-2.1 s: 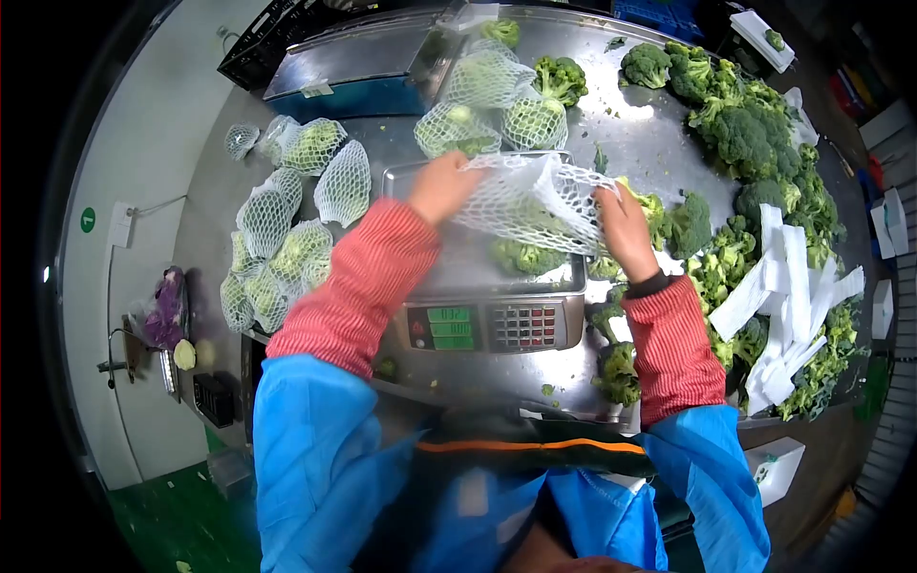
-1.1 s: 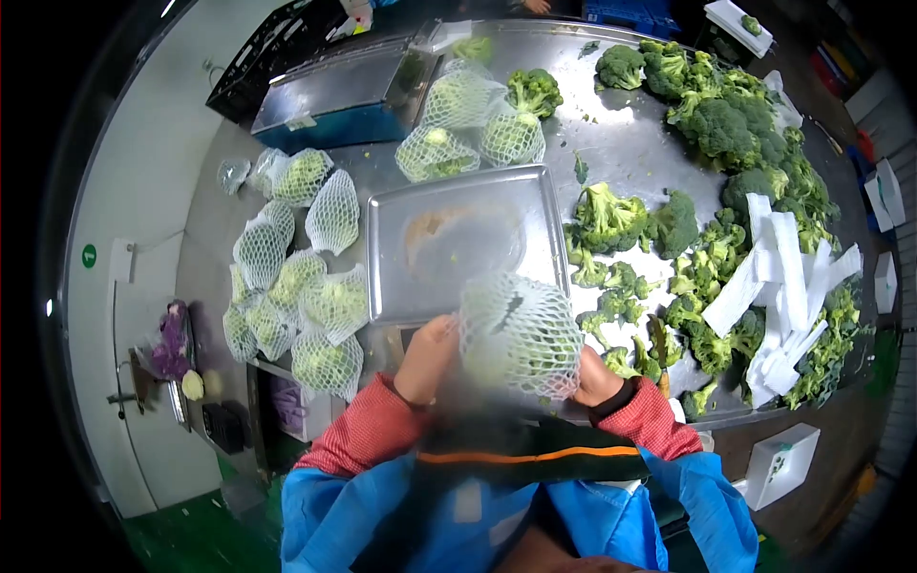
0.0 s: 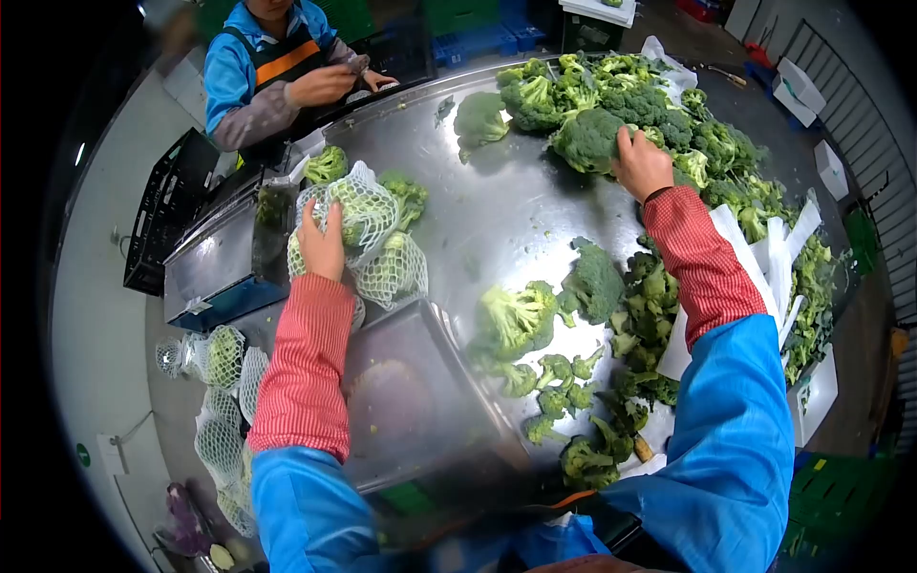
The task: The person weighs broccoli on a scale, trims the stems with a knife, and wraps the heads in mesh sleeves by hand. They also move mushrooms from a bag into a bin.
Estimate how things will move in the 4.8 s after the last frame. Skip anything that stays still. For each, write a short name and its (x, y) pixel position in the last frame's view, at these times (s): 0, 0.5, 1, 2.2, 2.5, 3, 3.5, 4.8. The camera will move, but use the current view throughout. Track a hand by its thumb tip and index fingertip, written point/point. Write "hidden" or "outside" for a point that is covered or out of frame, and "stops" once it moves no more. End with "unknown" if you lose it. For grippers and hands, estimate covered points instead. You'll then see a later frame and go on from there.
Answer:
broccoli head: (357, 215) (167, 283) (167, 283) (167, 283) (167, 283) hidden hidden hidden
white foam mesh sleeve: (358, 209) (167, 283) (167, 283) (167, 283) (167, 283) hidden hidden hidden
large broccoli head: (590, 140) (435, 388) (425, 420) (425, 420) (425, 420) (426, 446) (498, 540) (253, 326)
white foam mesh sleeve: hidden hidden hidden (463, 558) (494, 518) (445, 416) (485, 530) (253, 326)
left hand: (338, 208)/(313, 199) (494, 519)/(506, 511) (541, 528)/(544, 518) (457, 531)/(464, 516) (435, 540)/(430, 534) (358, 416)/(393, 413) (412, 529)/(430, 514) (245, 343)/(235, 349)
right hand: (621, 155)/(626, 132) (488, 369)/(481, 380) (677, 352)/(695, 358) outside/(485, 561) (510, 518)/(499, 515) (501, 385)/(469, 395) (515, 513)/(493, 509) (594, 232)/(601, 216)

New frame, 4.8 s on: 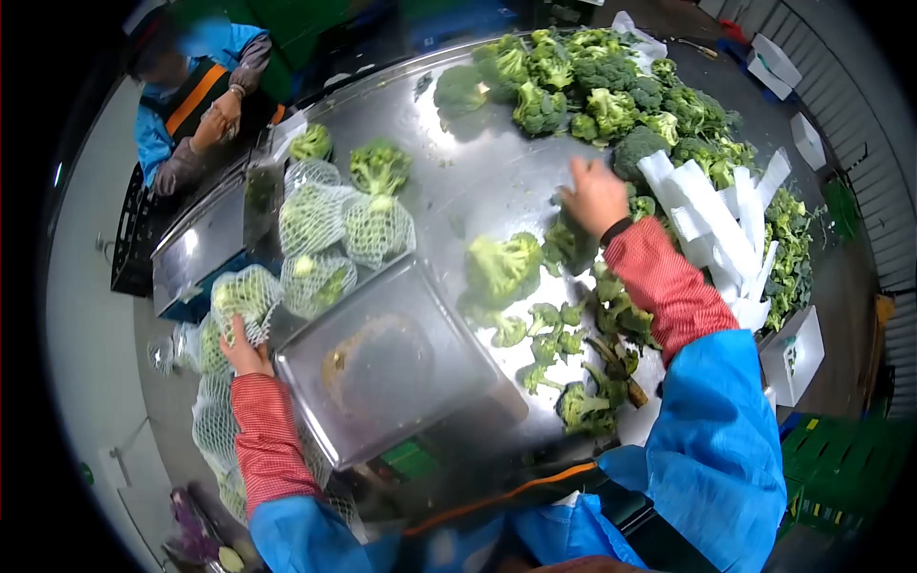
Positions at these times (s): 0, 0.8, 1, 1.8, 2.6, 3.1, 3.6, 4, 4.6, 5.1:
broccoli head: (639, 150) (544, 175) (436, 316) (408, 391) (408, 391) (408, 391) (408, 391) (435, 427) (461, 489) (297, 338)
white foam mesh sleeve: hidden hidden (634, 267) (556, 424) (500, 533) (450, 566) (421, 477) (416, 442) (437, 523) (307, 346)
left hand: (240, 315)/(229, 325) (395, 402)/(396, 388) (477, 448)/(485, 435) (542, 401)/(534, 373) (487, 456)/(504, 449) (426, 470)/(443, 464) (380, 439)/(367, 442) (356, 404)/(397, 394) (402, 470)/(411, 449) (267, 346)/(288, 318)
right hand: (572, 182)/(578, 167) (575, 169)/(584, 149) (470, 289)/(470, 265) (566, 387)/(557, 359) (502, 448)/(505, 444) (470, 499)/(463, 495) (484, 411)/(477, 403) (480, 335)/(461, 355) (476, 454)/(448, 451) (452, 352)/(446, 356)

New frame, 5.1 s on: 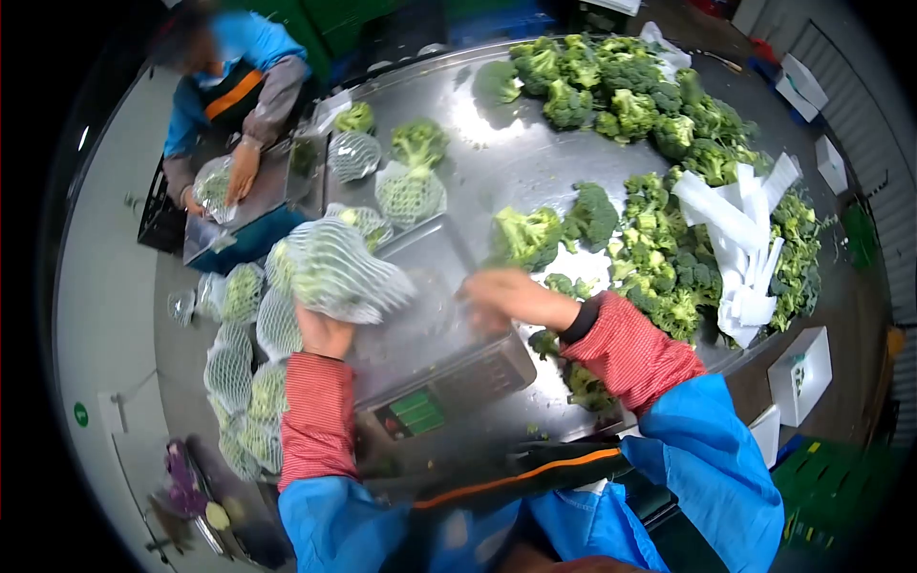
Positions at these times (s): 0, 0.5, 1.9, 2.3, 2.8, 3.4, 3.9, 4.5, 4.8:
broccoli head: (332, 269) (317, 185) (376, 251) hidden hidden hidden hidden hidden hidden
white foam mesh sleeve: (344, 271) (321, 178) (379, 248) hidden hidden hidden hidden hidden hidden
left hand: (302, 276)/(326, 254) (319, 222)/(292, 226) (553, 453)/(566, 435) (581, 527)/(593, 517) (584, 561)/(594, 555) (569, 559)/(579, 555) (568, 559)/(580, 554) (567, 546)/(576, 542) (566, 546)/(574, 542)
right hand: (474, 285)/(467, 295) (570, 125)/(597, 100) (574, 389)/(589, 360) (572, 523)/(577, 520) (564, 557)/(576, 556) (559, 552)/(568, 552) (562, 549)/(569, 548) stops

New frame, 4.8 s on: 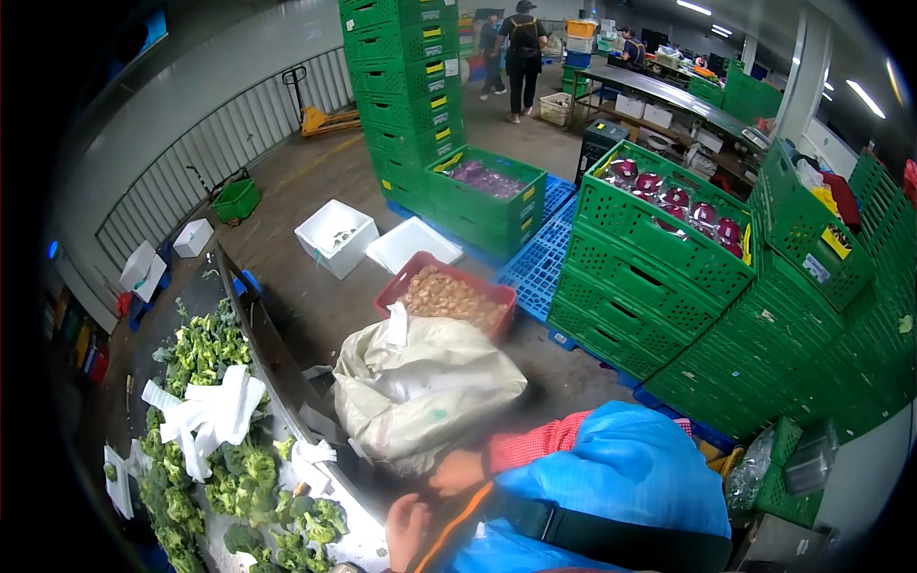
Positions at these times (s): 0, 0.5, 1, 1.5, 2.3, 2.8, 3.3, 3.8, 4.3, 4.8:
left hand: (417, 506)/(416, 497) (418, 506)/(416, 496) (415, 505)/(414, 497) (417, 504)/(415, 496) (418, 505)/(417, 497) (421, 508)/(418, 498) (418, 510)/(416, 500) (413, 511)/(406, 500) (404, 541)/(398, 532) outside
right hand: (445, 492)/(445, 483) (445, 491)/(444, 482) (442, 491)/(441, 482) (441, 491)/(441, 482) (443, 490)/(443, 482) (444, 492)/(446, 483) (441, 493)/(443, 483) (436, 496)/(439, 486) (422, 523)/(418, 516) (412, 552)/(406, 546)

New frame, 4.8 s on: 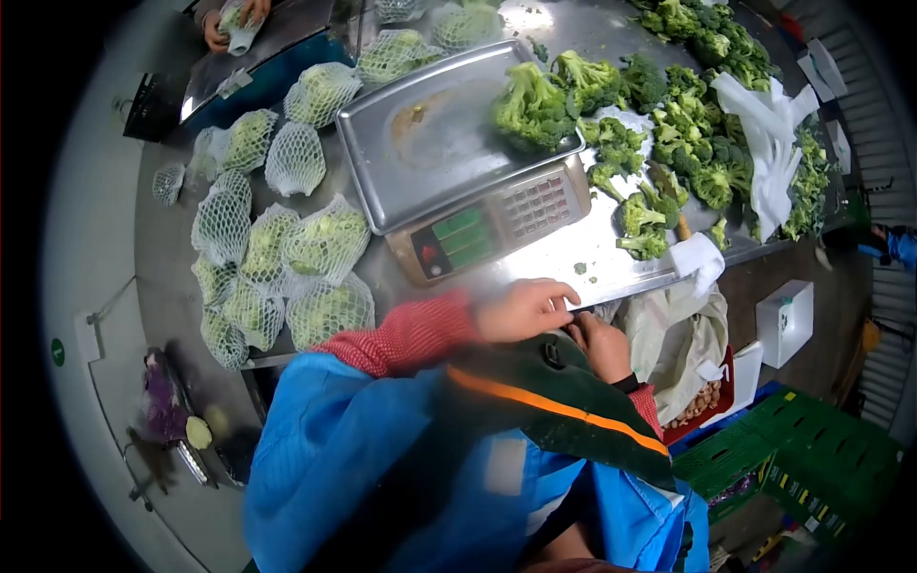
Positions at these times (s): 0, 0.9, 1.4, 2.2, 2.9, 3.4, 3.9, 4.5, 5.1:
broccoli head: (533, 109) (542, 104) (558, 109) (694, 181) (684, 185) (675, 186) (680, 184) (689, 149) (697, 168)
knife with wooden handle: (673, 208) (679, 194) (689, 193) (723, 191) (708, 194) (705, 203) (704, 201) (715, 194) (721, 172)
left hand: (561, 316)/(569, 302) (535, 114)/(501, 104) (542, 96)/(528, 90) (695, 176)/(689, 180) (684, 184)/(672, 181) (674, 189)/(663, 179) (681, 186)/(667, 176) (693, 152)/(681, 138) (699, 162)/(689, 149)
right hand: (573, 330)/(583, 326) (676, 207)/(686, 208) (687, 212)/(687, 218) (720, 209)/(712, 194) (710, 212)/(698, 207) (710, 216)/(698, 211) (708, 219)/(698, 219) (715, 206)/(707, 203) (719, 186)/(726, 184)

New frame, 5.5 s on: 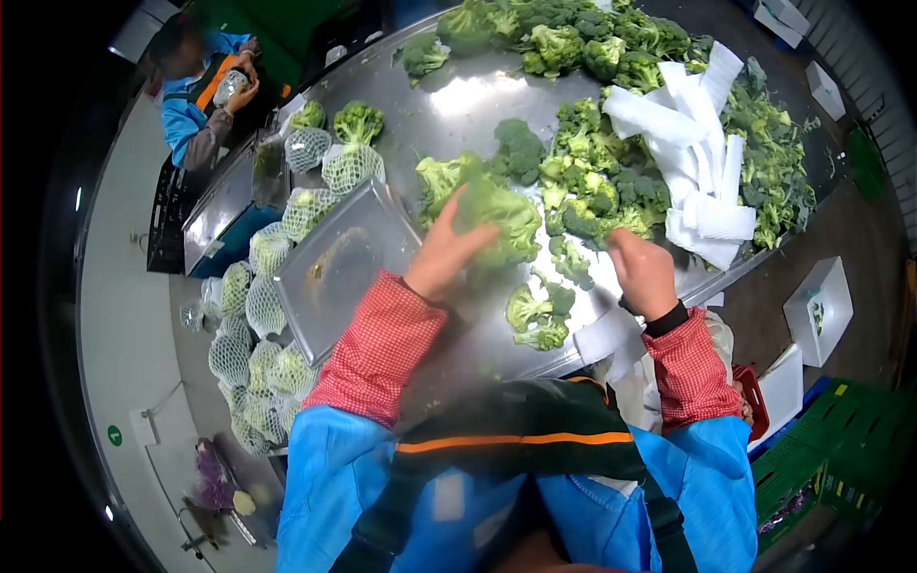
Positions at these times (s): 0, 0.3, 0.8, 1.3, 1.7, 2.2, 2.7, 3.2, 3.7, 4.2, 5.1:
broccoli head: (497, 222) (504, 236) (506, 223) (491, 214) (480, 199) (492, 211) (386, 245) (362, 266) (338, 262) (340, 279) (340, 279)
dark green broccoli head: (517, 150) (517, 150) (517, 150) (517, 150) (517, 150) (517, 150) (517, 150) (510, 144) (391, 229) (368, 247) (368, 247)
knife with wooden handle: (599, 236) (565, 248) (578, 203) (577, 251) (605, 246) (542, 232) (584, 220) (601, 216) (618, 213) stops
left hand: (495, 225)/(476, 190) (511, 237)/(487, 205) (507, 243)/(471, 187) (483, 227)/(467, 167) (471, 211)/(457, 157) (490, 231)/(474, 176) (379, 248)/(360, 224) (355, 276)/(336, 258) (329, 275)/(328, 266) (336, 313)/(303, 295) (437, 262)/(436, 235)
right hand: (614, 248)/(615, 241) (612, 249)/(612, 247) (588, 235)/(586, 234) (583, 255)/(608, 254) (619, 248)/(625, 246) (581, 237)/(586, 237) (594, 217)/(603, 205) (512, 147)/(529, 119) (406, 208)/(418, 198) (406, 232)/(418, 196) (530, 208)/(533, 212)

